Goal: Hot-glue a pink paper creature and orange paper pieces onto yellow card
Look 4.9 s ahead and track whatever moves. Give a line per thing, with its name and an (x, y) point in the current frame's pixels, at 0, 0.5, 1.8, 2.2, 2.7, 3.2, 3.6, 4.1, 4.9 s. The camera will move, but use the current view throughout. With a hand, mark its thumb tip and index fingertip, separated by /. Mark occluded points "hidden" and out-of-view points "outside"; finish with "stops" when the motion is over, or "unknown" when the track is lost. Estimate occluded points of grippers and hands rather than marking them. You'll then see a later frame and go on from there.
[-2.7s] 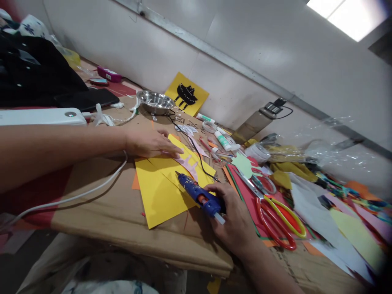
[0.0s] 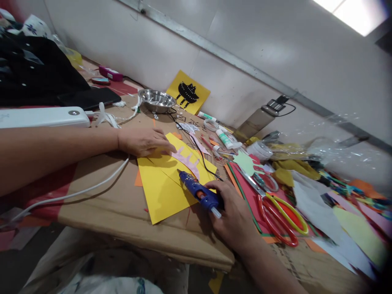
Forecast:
blue hot glue gun: (200, 191) (199, 191) (200, 191) (201, 191) (204, 189) (212, 183) (213, 183) (213, 183) (223, 177)
left hand: (158, 151)/(175, 156) (160, 151)/(178, 150) (170, 140)/(167, 140) (166, 158)/(174, 160) (169, 123)/(167, 120) (169, 114)/(164, 121) (173, 124)/(166, 129) (171, 153)/(180, 151) (178, 163)/(182, 165)
right hand: (212, 201)/(205, 187) (211, 200)/(205, 186) (211, 201)/(206, 187) (213, 201)/(207, 187) (210, 196)/(208, 185) (212, 191)/(214, 183) (213, 192)/(214, 183) (213, 191)/(215, 183) (221, 186)/(222, 178)

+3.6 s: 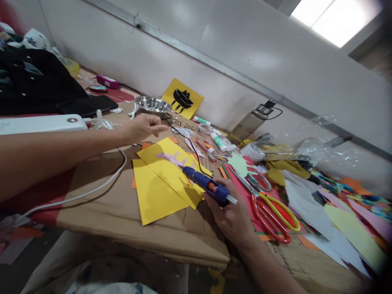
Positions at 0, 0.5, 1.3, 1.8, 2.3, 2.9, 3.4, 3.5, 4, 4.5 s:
blue hot glue gun: (207, 185) (207, 185) (216, 178) (203, 189) (193, 190) (192, 189) (189, 186) (189, 186) (183, 184) (183, 182)
pink paper creature: (175, 160) (178, 163) (186, 166) (184, 163) (183, 165) (183, 165) (183, 162) stops
left hand: (168, 130)/(162, 134) (167, 157)/(176, 155) (173, 166)/(178, 169) (171, 157)/(179, 158) (169, 160)/(178, 159) (174, 167)/(181, 163) (172, 161)/(176, 158) (170, 161)/(177, 158) (164, 159)/(177, 157) (168, 159)/(176, 156)
right hand: (207, 193)/(208, 184) (208, 192)/(209, 184) (214, 187)/(215, 179) (208, 197)/(204, 186) (205, 201)/(197, 187) (205, 200)/(198, 188) (203, 194)/(192, 181) (202, 193)/(191, 180) (200, 191)/(190, 183) (196, 188)/(189, 182)

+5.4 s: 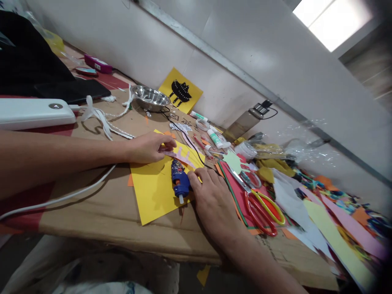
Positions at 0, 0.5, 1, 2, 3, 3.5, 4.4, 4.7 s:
blue hot glue gun: (179, 179) (181, 178) (179, 177) (185, 178) (184, 181) (188, 183) (184, 181) (187, 182)
right hand: (193, 184)/(188, 178) (194, 185)/(189, 180) (192, 183)/(187, 181) (202, 185)/(194, 184) (200, 187)/(192, 186) (203, 190)/(195, 189) stops

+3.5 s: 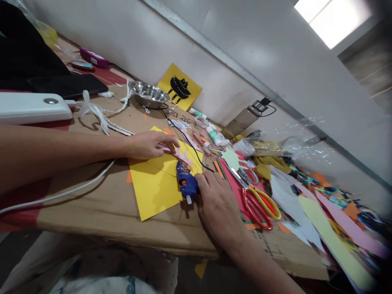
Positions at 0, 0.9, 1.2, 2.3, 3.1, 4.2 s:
blue hot glue gun: (186, 180) (182, 178) (186, 178) (210, 168) (227, 158) (225, 159)
left hand: (159, 151)/(177, 149) (160, 150)/(178, 148) (160, 150)/(177, 148) (166, 148)/(174, 150) (169, 159)/(184, 161) (172, 164)/(181, 155)
right hand: (202, 187)/(194, 185) (200, 184)/(191, 183) (202, 185)/(193, 184) (204, 179)/(202, 175) (215, 169)/(214, 164) (214, 169)/(211, 165)

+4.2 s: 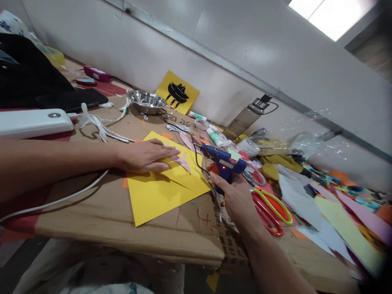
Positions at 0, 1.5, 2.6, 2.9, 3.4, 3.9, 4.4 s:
blue hot glue gun: (223, 160) (227, 158) (221, 162) (217, 165) (203, 169) (198, 167) (201, 168)
pink paper creature: (182, 162) (176, 156) hidden hidden hidden hidden hidden
small yellow card: (173, 167) (167, 162) (159, 153) (164, 160) stops
left hand: (168, 168)/(179, 158) (158, 154)/(169, 148) (183, 168)/(180, 168) (183, 153)/(181, 155) (183, 148)/(179, 151) stops
right hand: (211, 172)/(210, 167) (213, 171)/(215, 172) (211, 174)/(211, 169) (210, 177)/(209, 169) (204, 180)/(200, 173) (200, 178)/(196, 170) (202, 178)/(198, 169)

